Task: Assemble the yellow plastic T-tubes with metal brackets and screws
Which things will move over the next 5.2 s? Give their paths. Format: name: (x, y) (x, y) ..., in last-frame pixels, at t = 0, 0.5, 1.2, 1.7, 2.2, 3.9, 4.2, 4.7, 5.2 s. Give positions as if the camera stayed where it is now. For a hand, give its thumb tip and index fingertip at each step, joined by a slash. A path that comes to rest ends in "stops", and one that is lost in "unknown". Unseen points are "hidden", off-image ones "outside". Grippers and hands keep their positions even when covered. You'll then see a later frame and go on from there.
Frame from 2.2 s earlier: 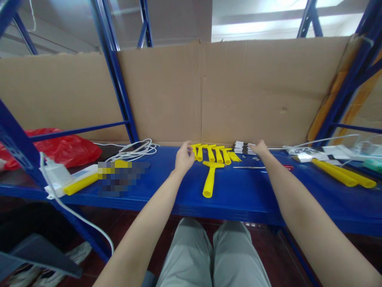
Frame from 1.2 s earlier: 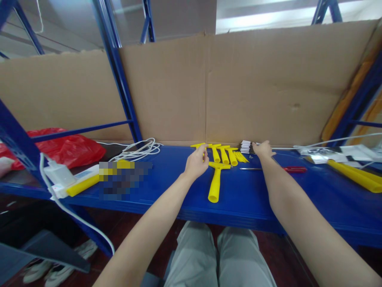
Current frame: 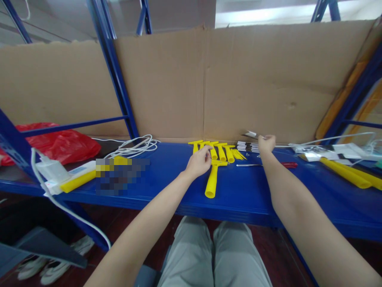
yellow plastic T-tube: (212, 179) (212, 179) (212, 179) (213, 180) (204, 171) (230, 166) (236, 164) (233, 165) (234, 169)
black and white card sleeve: (255, 136) (290, 135) (290, 136) (281, 137) (260, 139) (220, 151) (223, 148) (215, 146) (219, 148)
left hand: (208, 157)/(213, 150) (203, 155)/(209, 149) (208, 158)/(210, 155) (221, 171)/(211, 172) (217, 158)/(217, 159) (216, 148)/(214, 146) (215, 151)/(215, 150) stops
right hand: (261, 137)/(265, 136) (292, 137)/(311, 133) (293, 143)/(295, 137) (289, 141)/(290, 139) (270, 140)/(272, 140) (231, 154)/(233, 154) (232, 148)/(238, 151) (226, 143)/(228, 146) (230, 146)/(232, 149)

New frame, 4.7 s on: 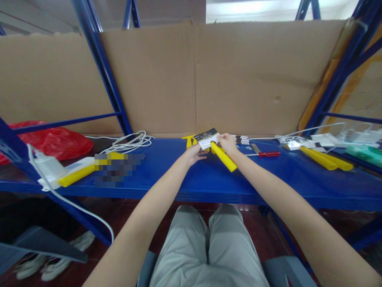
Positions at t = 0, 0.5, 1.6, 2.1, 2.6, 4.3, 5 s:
yellow plastic T-tube: (222, 155) (223, 159) (219, 161) (219, 163) (221, 161) (299, 155) (304, 155)
black and white card sleeve: (207, 139) (210, 141) (207, 139) (207, 137) (208, 134) (290, 142) (293, 143)
left hand: (207, 143)/(207, 141) (204, 144)/(207, 140) (201, 144)/(198, 138) (197, 142)/(194, 138) (200, 141)/(196, 137) (209, 143)/(208, 141) (209, 146)/(209, 143)
right hand: (216, 136)/(218, 139) (220, 138)/(222, 141) (207, 151)/(211, 143) (210, 153)/(205, 142) (210, 152)/(207, 139) (287, 146)/(292, 142) unknown

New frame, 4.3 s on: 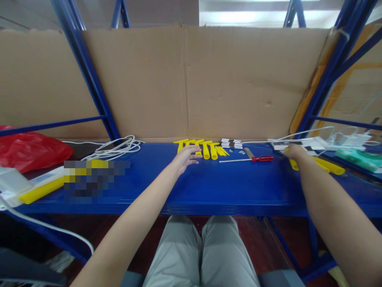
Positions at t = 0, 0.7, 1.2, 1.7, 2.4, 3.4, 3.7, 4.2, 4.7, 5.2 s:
yellow plastic T-tube: (292, 159) (297, 160) (300, 160) stops
yellow plastic T-tube: (180, 147) (180, 147) (180, 147) (180, 147) (180, 147) (175, 149) (176, 148) (176, 148) (206, 144) (220, 151)
left hand: (200, 149)/(199, 146) (200, 151)/(200, 148) (199, 151)/(199, 147) (191, 147)/(190, 144) (187, 156)/(188, 148) (181, 158)/(178, 151) (179, 158)/(181, 151) (174, 154)/(178, 151) (194, 153)/(200, 151) (204, 160)/(210, 158)

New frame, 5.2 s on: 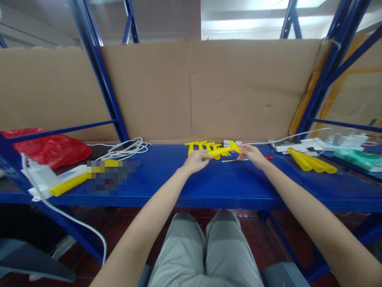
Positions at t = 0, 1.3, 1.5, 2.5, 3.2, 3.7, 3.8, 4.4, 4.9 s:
yellow plastic T-tube: (223, 151) (203, 166) (201, 170) (197, 174) stops
red-handled screwdriver: (248, 159) (248, 159) (248, 159) (248, 159) (255, 160) stops
right hand: (237, 150)/(236, 148) (218, 156)/(214, 152) (219, 158)/(214, 156) (258, 150)/(255, 152) (266, 157)/(263, 157) (251, 155)/(255, 157) (249, 156)/(254, 159) (248, 152)/(253, 157) (251, 149)/(253, 154)

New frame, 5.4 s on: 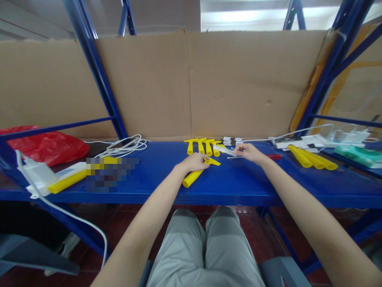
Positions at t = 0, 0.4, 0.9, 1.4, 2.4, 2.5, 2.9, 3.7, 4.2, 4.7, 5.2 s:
yellow plastic T-tube: (196, 172) (197, 173) (198, 173) (198, 173) (198, 171) (198, 170) (198, 166) (197, 165) (197, 165) (194, 165) (194, 165)
flat metal strip: (226, 151) (222, 155) (222, 158) (220, 161) (219, 158) (219, 157) (219, 158) (221, 163) (222, 161) (217, 158) (215, 158)
left hand: (208, 165)/(210, 160) (211, 168)/(212, 161) (212, 169)/(211, 160) (213, 169)/(212, 160) (212, 166)/(214, 158) (213, 166)/(215, 158) (210, 165)/(213, 156) (211, 167)/(219, 161) (212, 165)/(221, 160) (209, 162)/(216, 158) (209, 162)/(215, 158)
right hand: (231, 152)/(235, 154) (229, 156)/(232, 157) (229, 157)/(230, 158) (227, 164)/(229, 165) (219, 160)/(228, 158) (219, 160)/(228, 158) (218, 162)/(226, 160) (215, 156)/(221, 157) (215, 154)/(222, 155) (215, 159)/(221, 160) (215, 162)/(222, 165)

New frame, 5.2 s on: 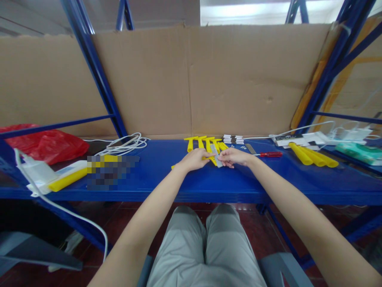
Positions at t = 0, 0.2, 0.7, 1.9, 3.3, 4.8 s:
flat metal strip: (215, 155) (215, 155) (216, 156) (221, 161) stops
right hand: (215, 160)/(222, 163) (215, 160)/(221, 163) (214, 163)/(221, 163) (214, 154)/(221, 155) (213, 153)/(219, 154) (220, 143)/(222, 151)

